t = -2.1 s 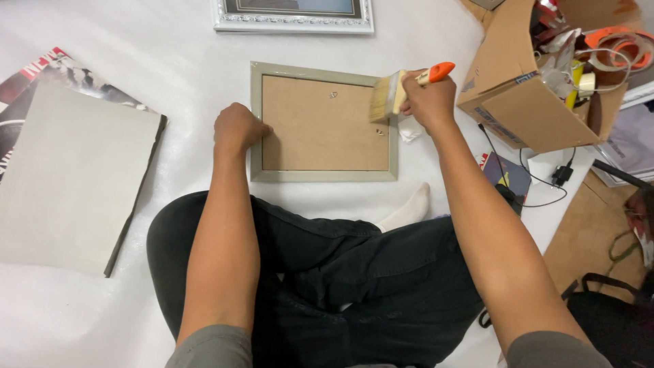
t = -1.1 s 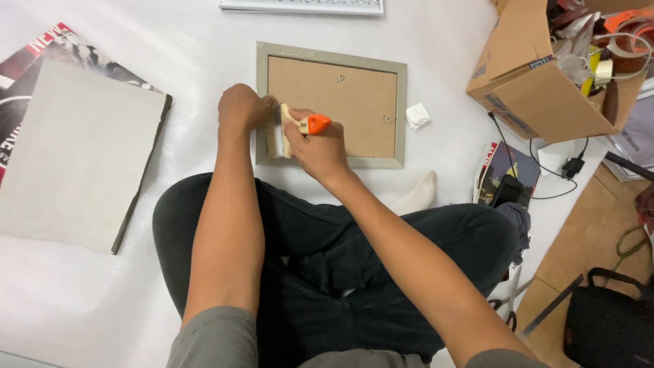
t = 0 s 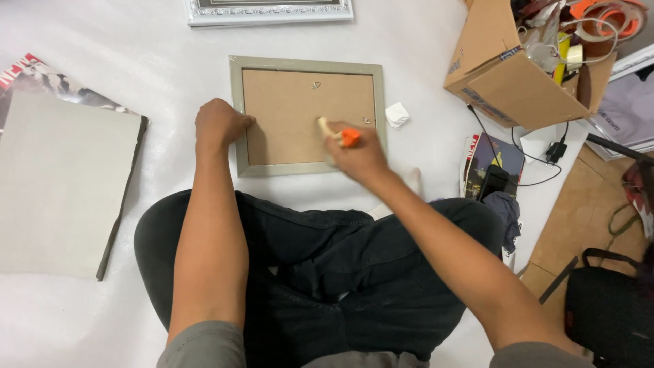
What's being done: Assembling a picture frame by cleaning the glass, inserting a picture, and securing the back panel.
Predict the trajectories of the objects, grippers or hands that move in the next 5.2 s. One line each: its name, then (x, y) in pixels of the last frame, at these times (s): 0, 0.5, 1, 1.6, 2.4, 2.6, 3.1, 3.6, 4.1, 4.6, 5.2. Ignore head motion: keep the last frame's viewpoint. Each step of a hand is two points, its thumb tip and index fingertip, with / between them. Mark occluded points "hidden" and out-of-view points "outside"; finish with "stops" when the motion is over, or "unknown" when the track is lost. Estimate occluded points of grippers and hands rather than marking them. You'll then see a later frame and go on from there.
paintbrush with orange-tipped handle: (335, 133) (442, 115) (432, 118) stops
silver picture frame with night capitol picture and brown backing: (308, 117) (306, 118) (307, 115) (311, 106) (311, 108) (310, 113) (320, 105) (316, 89) (322, 91) (349, 106) (411, 161)
left hand: (248, 121)/(232, 123) (249, 124)/(230, 124) (244, 119)/(228, 125) (244, 118)/(245, 123) (258, 114)/(252, 123) (233, 102)/(227, 111) (247, 95)/(233, 104) (242, 82)/(224, 82) (249, 91)/(233, 84) (253, 108)/(235, 92) (285, 125)/(283, 107)
right hand: (325, 138)/(323, 130) (428, 97)/(429, 100) (402, 108)/(399, 103) (382, 121)/(375, 116) (378, 123)/(374, 116) (384, 121)/(387, 114) (391, 99)/(392, 97) (391, 89)/(395, 81) (398, 93)/(402, 82) (458, 106)/(450, 76) (520, 210)/(590, 179)

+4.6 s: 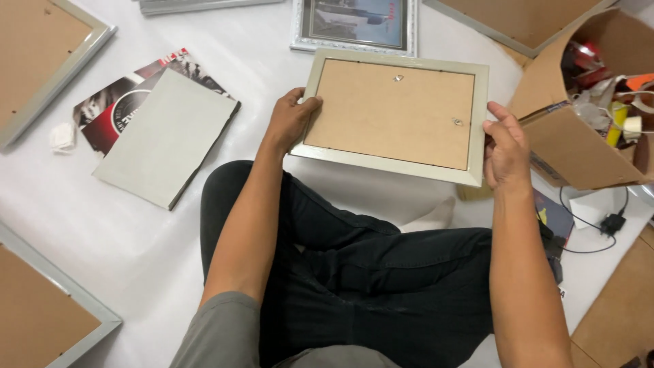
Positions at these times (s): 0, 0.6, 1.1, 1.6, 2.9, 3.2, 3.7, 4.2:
silver picture frame with night capitol picture and brown backing: (393, 114) (435, 142) (447, 203) (398, 111) (251, 27) (158, 52) (45, 55) (14, 49)
left hand: (318, 101)/(307, 94) (338, 111)/(341, 106) (345, 126)/(354, 126) (255, 71)/(332, 64) (109, 82)/(134, 92) (58, 169)/(59, 172) (108, 162)/(72, 151) (110, 166)/(75, 149)
right hand: (490, 127)/(487, 105) (524, 185)/(580, 146) (551, 281)/(510, 236) (458, 148)/(464, 140) (277, 53)/(282, 43) (190, 49)/(193, 44) (62, 41)/(71, 37) (33, 28)/(43, 25)

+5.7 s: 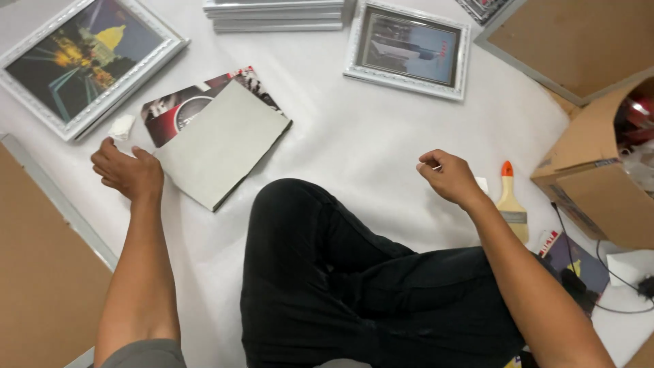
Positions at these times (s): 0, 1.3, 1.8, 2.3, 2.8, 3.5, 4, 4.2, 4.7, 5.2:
silver picture frame with skyscraper picture: (408, 49) (395, 44) (394, 46) (395, 43) (399, 49) stops
grey picture frame with brown backing: outside outside outside outside outside outside outside outside (392, 128) (386, 150)
left hand: (139, 149)/(113, 141) (345, 59)/(327, 63) (343, 64)/(327, 72) (341, 53)/(331, 63) (325, 2)/(323, 10) outside unknown
right hand: (421, 169)/(423, 162) (386, 196)/(395, 174) (388, 196)/(397, 174) (388, 196)/(397, 173) (383, 200)/(393, 175) (379, 195)/(391, 174) (382, 194)/(394, 174) (385, 196)/(395, 177) (469, 154)/(458, 152) (461, 168)/(465, 166)

